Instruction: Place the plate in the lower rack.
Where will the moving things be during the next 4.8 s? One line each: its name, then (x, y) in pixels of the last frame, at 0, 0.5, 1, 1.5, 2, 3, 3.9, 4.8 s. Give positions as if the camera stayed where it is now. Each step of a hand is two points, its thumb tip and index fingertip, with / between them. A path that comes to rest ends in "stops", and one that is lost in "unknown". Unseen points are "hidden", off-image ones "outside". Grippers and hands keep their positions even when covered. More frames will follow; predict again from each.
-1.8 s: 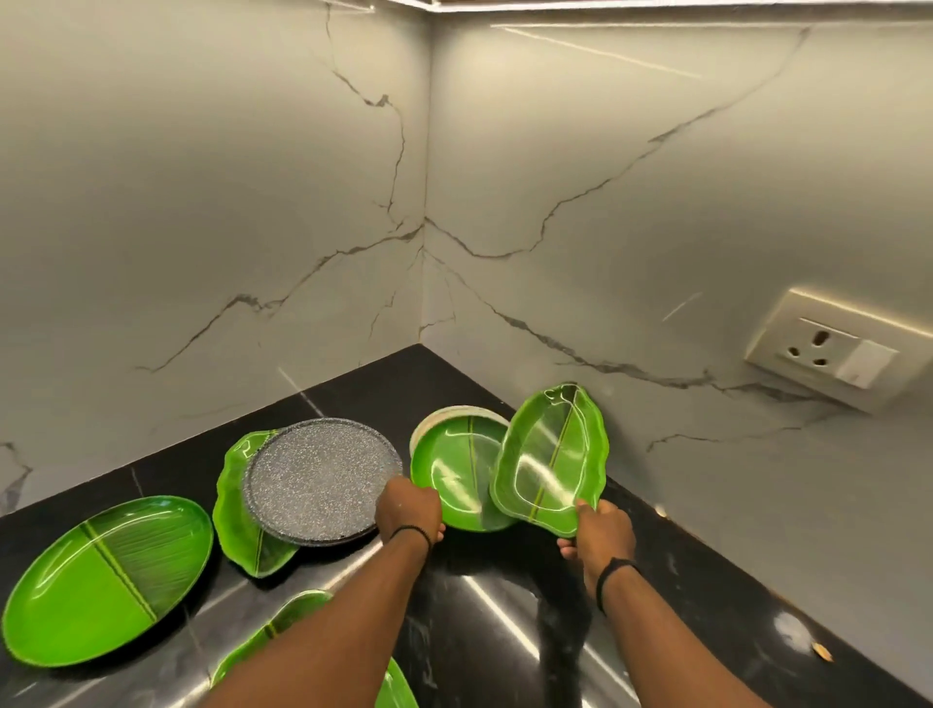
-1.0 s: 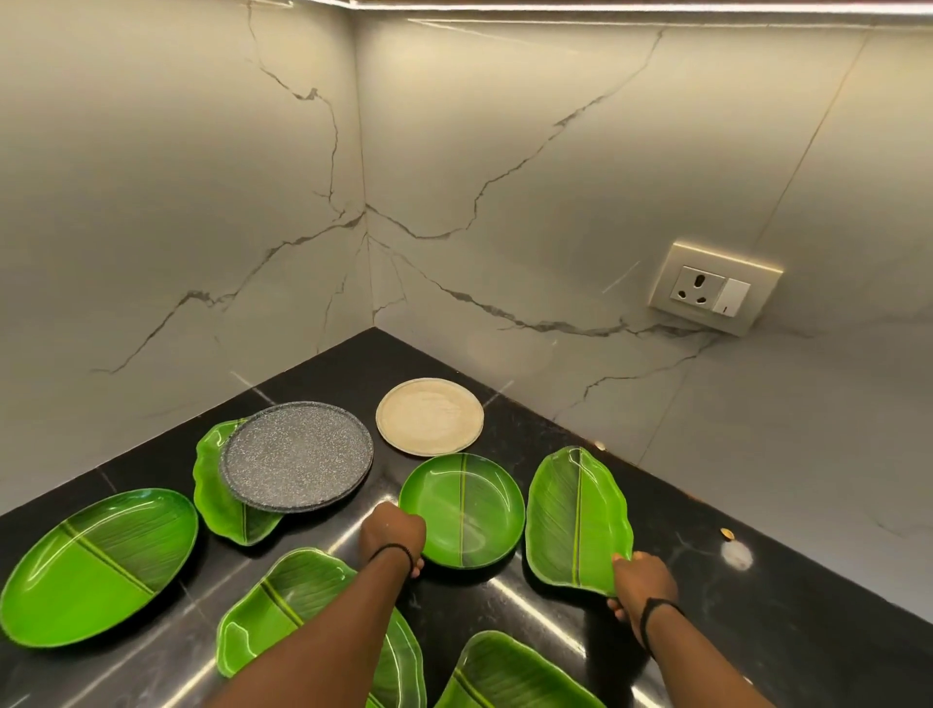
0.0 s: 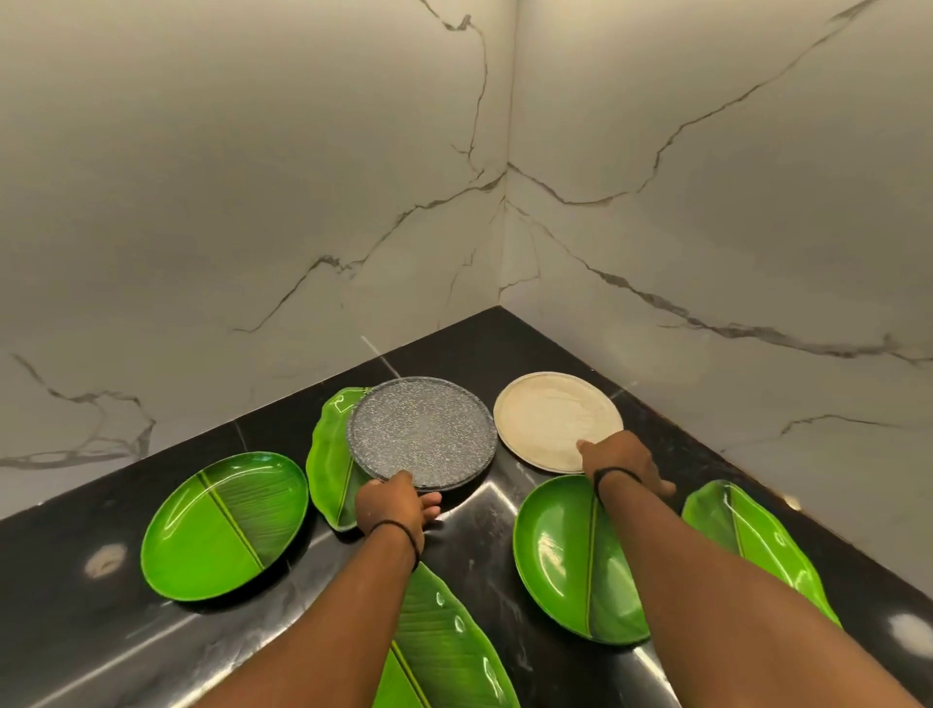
grey speckled plate: (421, 432) (420, 433) (445, 424) outside hidden hidden hidden hidden
cream round plate: (557, 420) (554, 407) (662, 441) hidden hidden hidden hidden hidden
left hand: (404, 480)/(407, 482) (392, 476)/(392, 474) (405, 455)/(409, 457) outside unknown
right hand: (584, 442)/(610, 454) (581, 432)/(597, 442) (672, 415)/(659, 425) unknown

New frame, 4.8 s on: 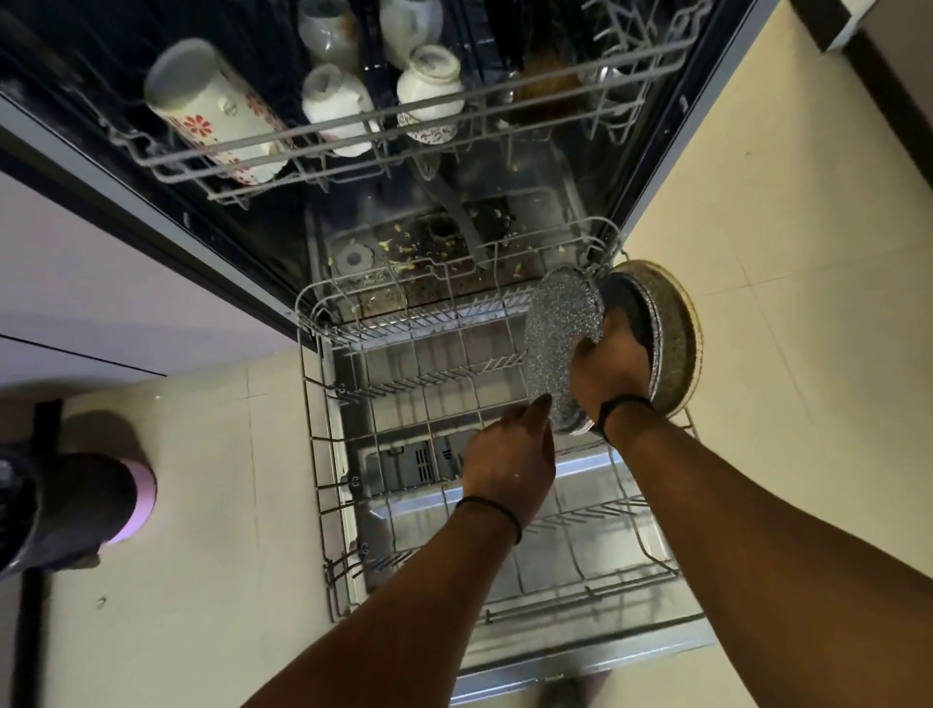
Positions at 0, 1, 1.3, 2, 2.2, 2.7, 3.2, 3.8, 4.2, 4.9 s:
grey speckled plate: (563, 345) (565, 366) stops
large green leaf-shaped platter: outside outside outside outside outside outside outside outside outside (110, 509)
left hand: (550, 418)/(551, 384) (484, 356)/(481, 295) (82, 196)/outside unknown
right hand: (587, 334)/(603, 309) (654, 363)/(640, 320) (783, 103)/outside unknown

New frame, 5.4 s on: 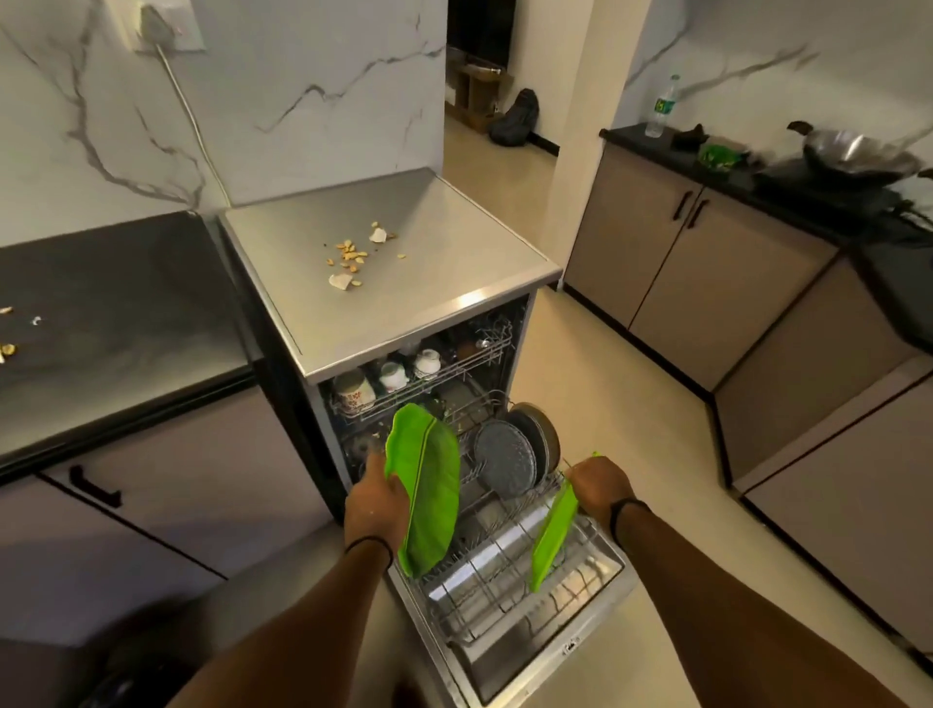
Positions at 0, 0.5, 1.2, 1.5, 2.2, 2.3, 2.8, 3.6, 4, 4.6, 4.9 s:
large green leaf-shaped platter: (423, 486) (422, 469) (455, 485) (463, 480) (455, 493) (451, 496) (468, 474) (469, 475) (467, 482) (481, 510) (481, 510)
large green leaf-shaped platter: (555, 528) (543, 480) (499, 467) (490, 466) (482, 458) stops
left hand: (389, 481)/(386, 471) (399, 458)/(396, 450) (445, 488)/(441, 483) (453, 482)/(453, 477) (446, 493)/(442, 491) (440, 495)/(435, 495) (451, 494)/(441, 490) (453, 504)/(455, 496) (449, 513)/(450, 506) (437, 462)/(435, 453) (446, 412)/(441, 405)
right hand: (580, 480)/(573, 497) (550, 443)/(560, 447) (507, 452)/(510, 452) (501, 455)/(497, 447) (484, 469)/(489, 461) (481, 477)/(484, 473) (484, 464)/(484, 454) (481, 485)/(480, 476) (480, 500)/(480, 487) (494, 470)/(489, 454) (490, 410)/(486, 394)

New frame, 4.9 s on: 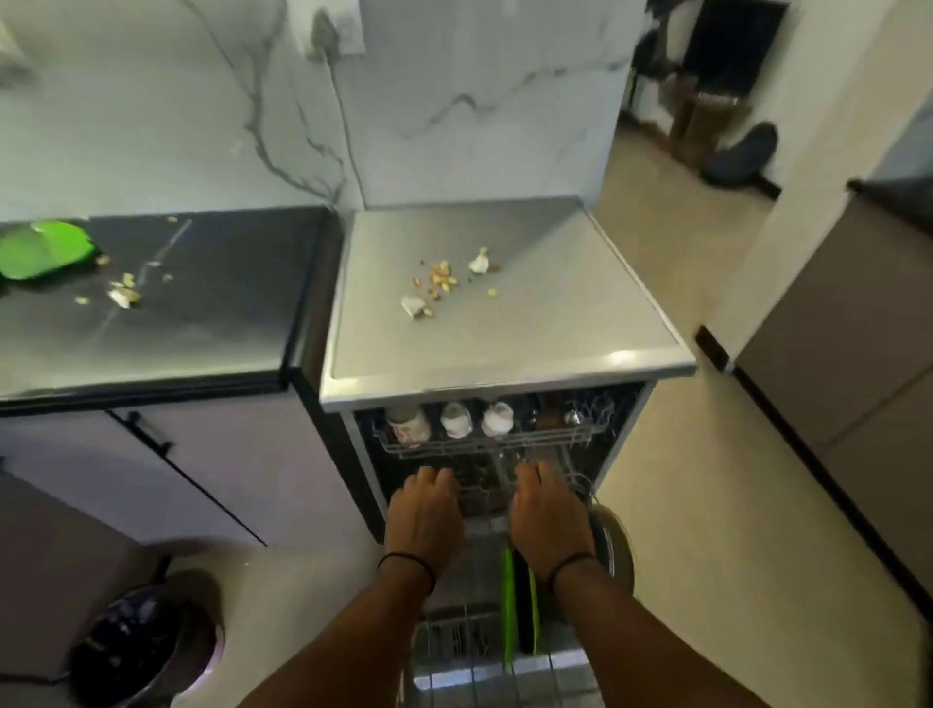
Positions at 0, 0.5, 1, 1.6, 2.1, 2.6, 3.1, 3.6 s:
small green leaf-shaped plate: (44, 248) (44, 248) (44, 248) (44, 248) (44, 248) (35, 251) outside outside
left hand: (449, 494)/(451, 480) (137, 411)/(128, 382) outside outside outside outside outside outside
right hand: (517, 512)/(520, 485) (312, 367)/(317, 327) outside outside outside/(11, 199) outside/(28, 216) outside outside

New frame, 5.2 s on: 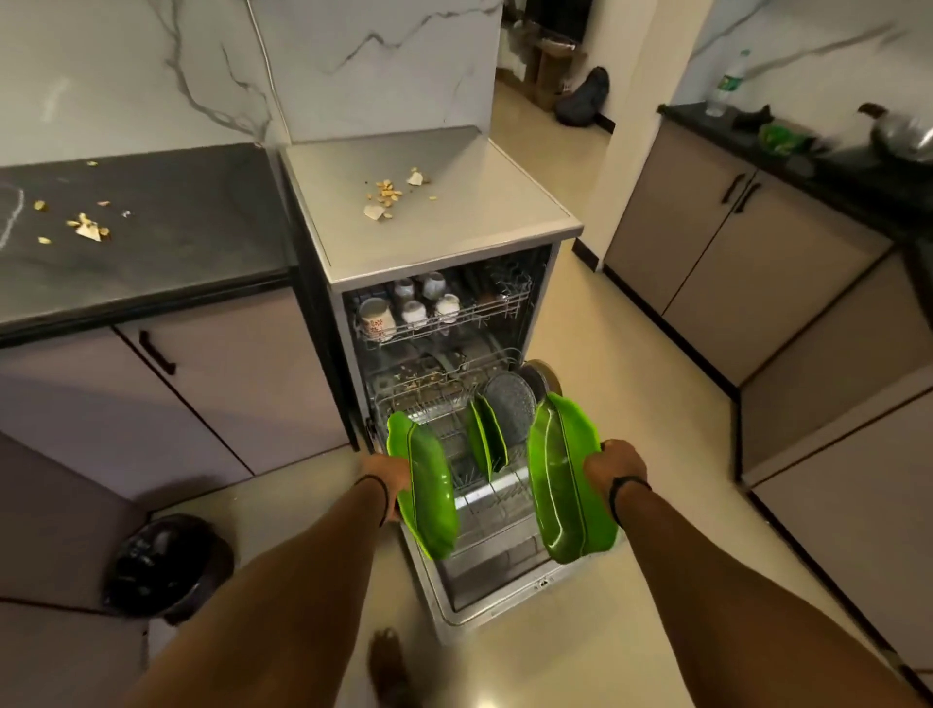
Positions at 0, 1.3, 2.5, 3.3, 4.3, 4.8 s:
small green leaf-shaped plate: (570, 477) (449, 408) (444, 415) (447, 425) (444, 423) (450, 428)
small green leaf-shaped plate: (423, 485) (435, 417) (433, 417) (436, 427) (437, 425) (441, 433)
left hand: (405, 480)/(416, 476) (427, 444)/(420, 442) (432, 443)/(426, 446) (432, 445)/(427, 448) (434, 435)/(434, 446) (441, 437)/(436, 448)
right hand: (593, 464)/(595, 465) (455, 428)/(457, 422) (451, 442)/(453, 432) (449, 452)/(454, 446) (439, 451)/(449, 449) (444, 453)/(454, 436)

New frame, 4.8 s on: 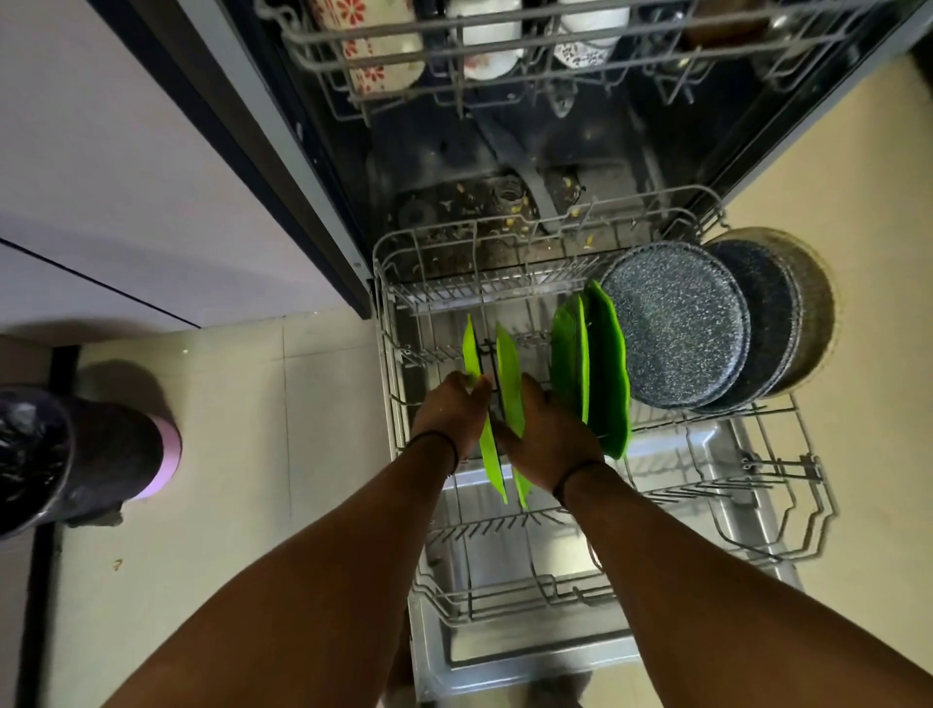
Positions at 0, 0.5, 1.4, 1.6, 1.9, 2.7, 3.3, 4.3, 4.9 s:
left hand: (492, 372)/(480, 383) (457, 417)/(448, 434) unknown
right hand: (491, 412)/(523, 370) (517, 454)/(536, 418) unknown

